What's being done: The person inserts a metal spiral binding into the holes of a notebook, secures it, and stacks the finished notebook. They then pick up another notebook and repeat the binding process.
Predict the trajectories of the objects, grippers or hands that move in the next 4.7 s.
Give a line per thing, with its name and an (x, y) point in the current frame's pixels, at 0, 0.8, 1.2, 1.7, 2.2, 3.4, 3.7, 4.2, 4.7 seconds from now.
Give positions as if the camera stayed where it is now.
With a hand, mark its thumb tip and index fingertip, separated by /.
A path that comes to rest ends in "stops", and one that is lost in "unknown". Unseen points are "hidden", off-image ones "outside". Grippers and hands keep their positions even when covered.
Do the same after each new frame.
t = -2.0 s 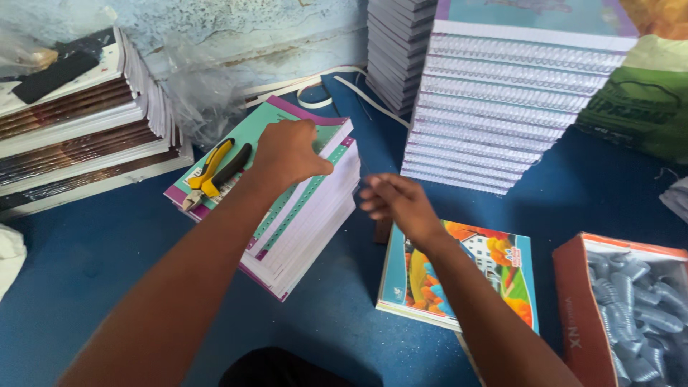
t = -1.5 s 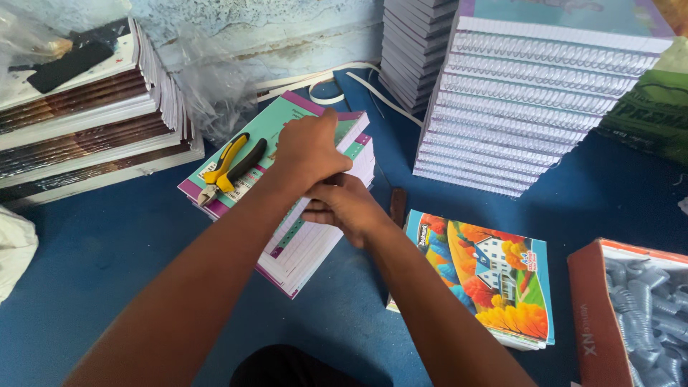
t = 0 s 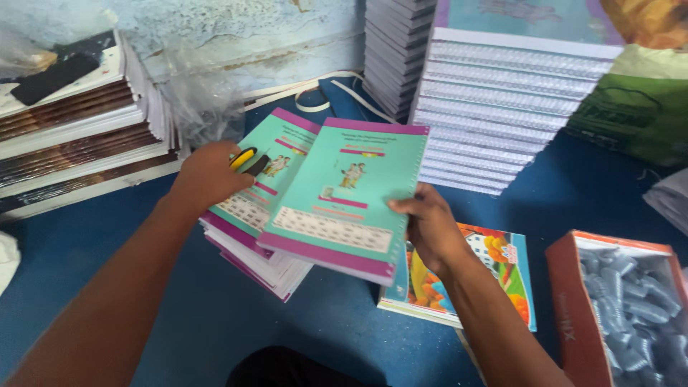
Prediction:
teal and purple punched notebook: (346, 197) (501, 237) (452, 218) (451, 269) (446, 285) (484, 242) (483, 241) (487, 243) (490, 243)
yellow and black pliers: (245, 164) (227, 172) stops
left hand: (252, 183)/(237, 154) (423, 185)/(438, 208) (340, 179)/(433, 195) (391, 256)/(402, 254) (395, 276)/(393, 266) (420, 244)/(418, 218) (418, 245)/(414, 217) (411, 234)/(400, 206) (414, 235)/(409, 217)
right hand: (392, 200)/(395, 193) (523, 233)/(523, 213) (515, 264)/(502, 236) (472, 325)/(464, 309) (459, 349)/(449, 316) (550, 275)/(549, 261) (543, 277)/(554, 255) (562, 270)/(560, 247) (549, 263)/(557, 243)

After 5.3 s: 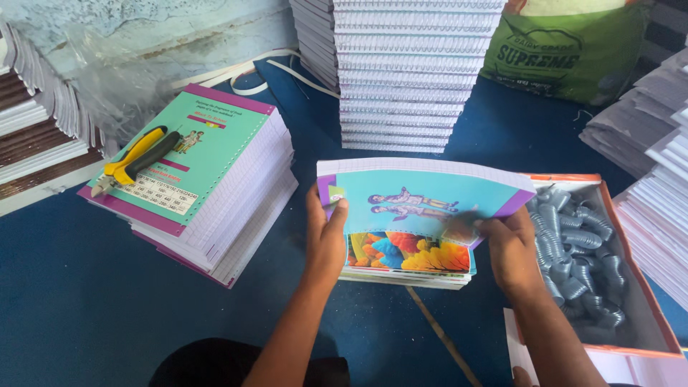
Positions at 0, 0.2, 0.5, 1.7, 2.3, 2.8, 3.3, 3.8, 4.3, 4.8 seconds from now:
teal and purple punched notebook: (417, 202) (418, 198) (419, 200) (409, 206) (415, 180) (448, 180) (442, 183) (443, 177) (421, 178) (421, 230)
left hand: (344, 203)/(331, 180) (345, 199)/(335, 179) (350, 202)/(341, 186) (347, 203)/(339, 181) (362, 200)/(348, 168) (387, 187)/(378, 171) (387, 186)/(375, 170) (387, 181)/(376, 170) (379, 184)/(373, 177) (397, 258)/(393, 250)
right hand: (481, 223)/(482, 196) (480, 221)/(480, 198) (472, 217)/(483, 194) (403, 191)/(401, 162) (457, 162)/(445, 152) (479, 192)/(478, 173) (463, 199)/(471, 177) (462, 195)/(470, 175) (457, 170)/(456, 162) (422, 198)/(413, 174)

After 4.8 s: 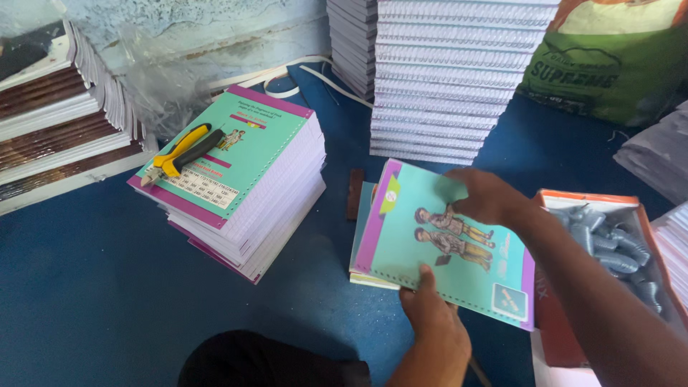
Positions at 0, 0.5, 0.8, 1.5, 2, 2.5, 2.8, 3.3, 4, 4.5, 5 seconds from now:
teal and purple punched notebook: (451, 242) (440, 252) (434, 252) (440, 250) stops
spiral binding coil: hidden hidden hidden hidden hidden hidden hidden hidden (448, 269) (418, 260) (418, 261)
left hand: (425, 268)/(420, 260) (425, 282)/(418, 278) (425, 286)/(419, 281) (429, 242)/(428, 222) (428, 260)/(421, 247) (429, 248)/(426, 235) (420, 246)/(419, 232) (421, 244)/(421, 230) (444, 262)/(443, 236) (430, 272)/(425, 252) (415, 272)/(412, 257)
right hand: (452, 210)/(443, 185) (430, 223)/(416, 180) (429, 224)/(417, 197) (432, 229)/(422, 211) (455, 214)/(442, 199) (570, 255)/(580, 250) (576, 294)/(589, 307) (595, 271)/(620, 273) (453, 287)/(446, 256) (443, 268)/(431, 263) (469, 256)/(453, 261)

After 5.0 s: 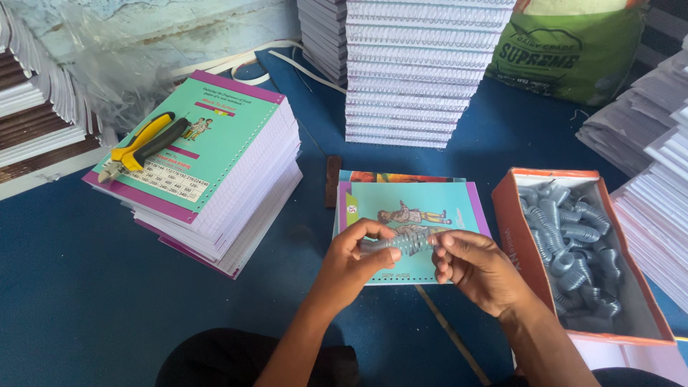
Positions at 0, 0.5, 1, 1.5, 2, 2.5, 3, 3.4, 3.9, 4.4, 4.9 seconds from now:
spiral binding coil: (400, 244) (404, 237) (394, 244) (381, 230) (377, 215) (389, 217) (397, 234) (389, 241) (392, 244) (407, 239) (410, 235)
left hand: (397, 255)/(393, 240) (376, 241)/(389, 241) (397, 252)/(394, 246) (339, 228)/(347, 231) (270, 215)/(278, 216) (305, 220)/(312, 219) (389, 248)/(382, 238) (395, 256)/(389, 242) (399, 259)/(395, 245) (391, 263)/(379, 249) (354, 259)/(370, 263)
right hand: (449, 237)/(433, 243) (444, 233)/(435, 238) (415, 244)/(409, 247) (472, 210)/(469, 218) (523, 210)/(521, 213) (506, 204)/(502, 210) (432, 228)/(436, 215) (405, 253)/(398, 241) (408, 249)/(401, 242) (452, 222)/(443, 226) (472, 216)/(463, 221)

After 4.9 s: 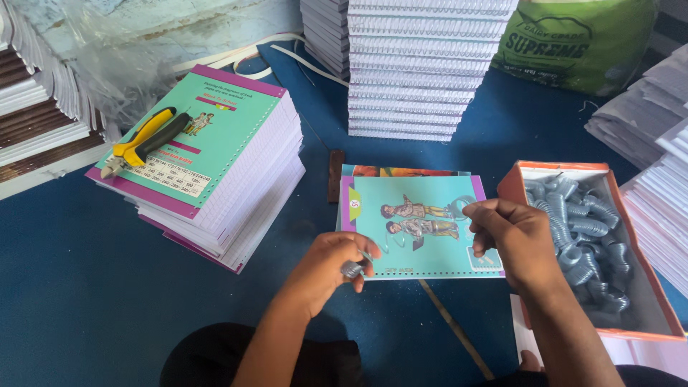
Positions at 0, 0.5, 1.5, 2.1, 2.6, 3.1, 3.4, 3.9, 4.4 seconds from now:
spiral binding coil: (414, 231) (392, 212) (415, 224) (404, 235) (408, 228) (411, 226) (419, 226) (423, 223) (404, 201)
left hand: (358, 255)/(374, 258) (292, 222)/(284, 219) (391, 244)/(403, 248) (392, 242)/(401, 241) (400, 253)/(404, 244) (418, 268)/(409, 239) (400, 253)/(388, 233) (362, 256)/(373, 248) (292, 225)/(281, 221)
right hand: (476, 211)/(467, 216) (506, 203)/(499, 212) (438, 218)/(432, 214) (404, 248)/(400, 233) (411, 246)/(409, 230) (414, 242)/(412, 233) (454, 216)/(448, 221) (480, 203)/(471, 210) (518, 194)/(515, 197)

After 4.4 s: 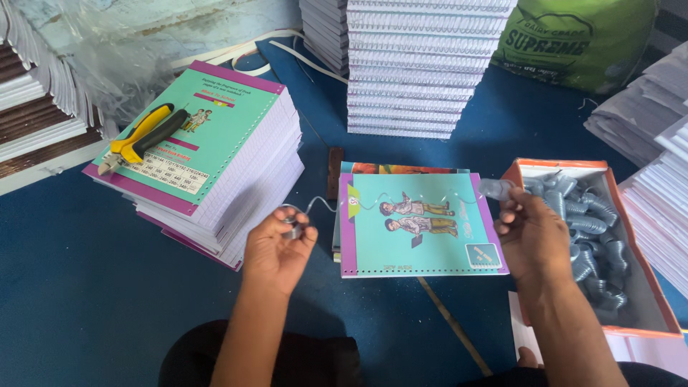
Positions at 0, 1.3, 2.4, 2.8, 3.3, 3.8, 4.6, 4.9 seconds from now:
spiral binding coil: (403, 200) (413, 215) (408, 229) (422, 227) (410, 209) (390, 212) (396, 229) (397, 240)
left hand: (290, 224)/(279, 220) (390, 254)/(395, 244) (401, 257)/(394, 248) (384, 251)/(387, 245) (261, 210)/(267, 207) (171, 225)/(180, 226) (334, 229)/(338, 231) (339, 227)/(350, 238)
right hand: (518, 193)/(515, 196) (431, 221)/(437, 202) (415, 236)/(415, 241) (459, 218)/(448, 225) (504, 207)/(490, 210) (517, 202)/(504, 210) (430, 232)/(424, 238) (408, 244)/(405, 248)

